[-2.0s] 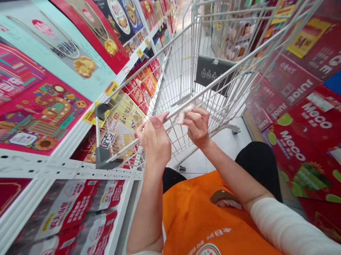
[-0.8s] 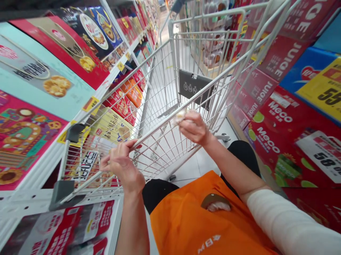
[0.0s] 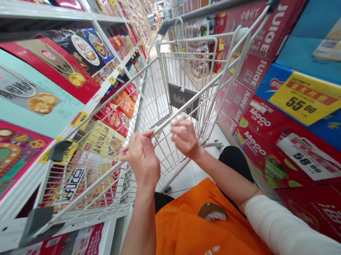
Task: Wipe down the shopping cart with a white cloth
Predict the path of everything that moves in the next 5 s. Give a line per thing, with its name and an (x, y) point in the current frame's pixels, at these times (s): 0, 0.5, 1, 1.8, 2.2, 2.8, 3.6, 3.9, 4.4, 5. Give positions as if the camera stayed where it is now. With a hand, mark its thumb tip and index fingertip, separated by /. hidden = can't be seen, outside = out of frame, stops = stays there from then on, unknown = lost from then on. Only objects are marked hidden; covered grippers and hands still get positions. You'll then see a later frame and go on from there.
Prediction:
metal shopping cart: (155, 126) (161, 123) (167, 115) (172, 111) (174, 110) (172, 112) (159, 122) (157, 125) (154, 126) (152, 129)
white cloth: (178, 120) (191, 111) (199, 103) (230, 87) (223, 97) (223, 99) (204, 106) (202, 111) (190, 119) (184, 126)
left hand: (143, 139)/(156, 134) (165, 131)/(168, 124) (176, 123)/(177, 114) (172, 126)/(176, 117) (171, 125)/(175, 117) (175, 125)/(177, 117) (105, 174)/(118, 165) (111, 171)/(119, 171) (115, 172)/(123, 169) (117, 173)/(127, 170)
right hand: (174, 134)/(172, 140) (188, 126)/(184, 130) (198, 113)/(193, 120) (233, 97)/(228, 83) (226, 99)/(221, 91) (223, 106)/(218, 94) (208, 113)/(204, 100) (203, 114)/(197, 103) (194, 120)/(187, 109) (186, 129)/(180, 119)

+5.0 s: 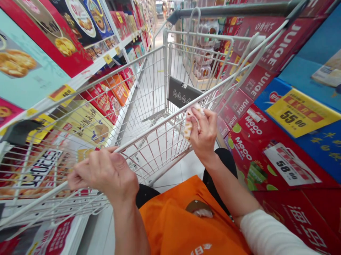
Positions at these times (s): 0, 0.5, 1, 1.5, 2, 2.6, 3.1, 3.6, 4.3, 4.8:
metal shopping cart: (157, 117) (155, 117) (154, 118) (152, 120) (149, 121) (144, 125) (140, 121) (141, 121) (138, 116) (131, 117)
white cloth: (191, 119) (182, 130) (178, 132) (170, 137) (162, 145) (153, 157) (145, 152) (146, 155) (135, 158) (138, 165)
left hand: (114, 157)/(122, 156) (119, 156)/(125, 156) (119, 156)/(126, 154) (121, 156)/(127, 153) (76, 187)/(89, 165) (85, 177)/(98, 167) (100, 165)/(111, 157) (112, 160)/(121, 153) (39, 205)/(69, 187) (72, 192)/(90, 185)
right hand: (192, 123)/(188, 112) (186, 129)/(185, 114) (180, 133)/(176, 119) (172, 140)/(166, 129) (165, 148)/(155, 139) (156, 154)/(147, 145) (150, 155)/(139, 146) (150, 157)/(140, 147) (140, 162)/(126, 153) (140, 161)/(130, 153)

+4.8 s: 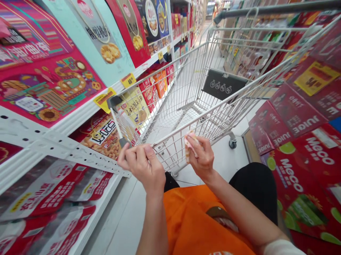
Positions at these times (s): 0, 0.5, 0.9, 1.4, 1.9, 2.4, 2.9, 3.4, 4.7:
metal shopping cart: (198, 99) (196, 98) (198, 97) (199, 92) (197, 91) (196, 91) (194, 90) (191, 89) (202, 96)
white cloth: (189, 145) (187, 141) (188, 148) (183, 144) (182, 154) (193, 150) (180, 153) (180, 156) (192, 148)
left hand: (147, 147)/(153, 148) (162, 151)/(166, 142) (166, 167)/(170, 136) (156, 172)/(170, 137) (167, 171)/(175, 134) (174, 165)/(181, 133) (177, 150)/(179, 133) (176, 154)/(180, 136) (163, 185)/(175, 142)
right hand: (190, 142)/(186, 132) (189, 143)/(184, 133) (189, 147)/(182, 137) (185, 148)/(178, 137) (180, 156)/(174, 149) (192, 151)/(189, 146) (177, 161)/(172, 154) (178, 165)/(174, 159) (193, 152)/(188, 144)

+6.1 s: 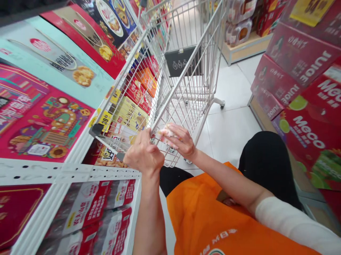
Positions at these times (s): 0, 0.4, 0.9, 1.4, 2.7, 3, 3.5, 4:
metal shopping cart: (170, 85) (169, 89) (170, 105) (181, 100) (197, 87) (198, 86) (198, 85) (195, 85)
white cloth: (166, 133) (168, 136) (171, 143) (173, 146) (199, 120) (203, 119) (214, 106) (222, 88)
left hand: (154, 146)/(153, 130) (145, 175)/(147, 140) (142, 208)/(142, 151) (141, 170)/(151, 144) (164, 130)/(171, 114) (159, 127)/(169, 112) (160, 132)/(168, 113) (157, 133)/(163, 114)
right hand: (170, 143)/(163, 138) (173, 146)/(168, 145) (172, 151)/(168, 152) (179, 152)/(173, 152) (195, 125)/(197, 124) (199, 124)/(202, 123) (210, 109)/(212, 109) (217, 98)/(218, 96)

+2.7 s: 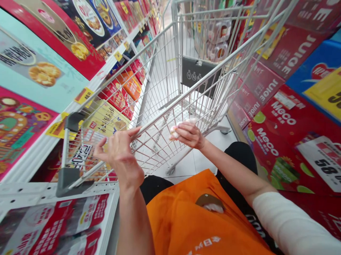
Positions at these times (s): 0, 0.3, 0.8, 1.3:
white cloth: (176, 132) (180, 131) (190, 119) (197, 103)
left hand: (126, 151)/(143, 129) (122, 147)/(141, 126) (123, 153)/(140, 127) (121, 152)/(136, 128)
right hand: (172, 137)/(174, 136) (176, 136)/(179, 135) (186, 122)/(188, 122) (192, 112)/(194, 110)

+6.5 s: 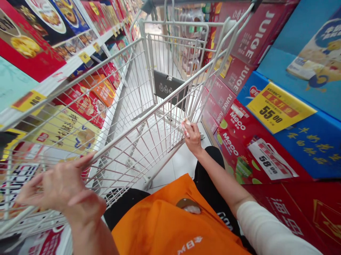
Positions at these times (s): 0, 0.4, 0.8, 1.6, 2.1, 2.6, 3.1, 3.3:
metal shopping cart: (143, 117) (138, 119) (132, 125) (127, 129) (128, 126) (127, 125) stops
white cloth: (186, 127) (188, 122) (184, 129) (179, 136) (176, 133) (181, 129) (175, 136) (175, 131)
left hand: (70, 197)/(92, 152) (71, 210)/(94, 157) (67, 224)/(96, 158) (78, 214)/(96, 159) (77, 216)/(99, 158) (82, 213)/(98, 156) (94, 201)/(103, 153) (95, 198)/(103, 149)
right hand: (189, 128)/(184, 119) (189, 126)/(185, 116) (185, 131)/(181, 124) (180, 135)/(177, 131) (181, 132)/(179, 126) (181, 134)/(179, 124) (176, 139)/(172, 130) (174, 139)/(169, 131)

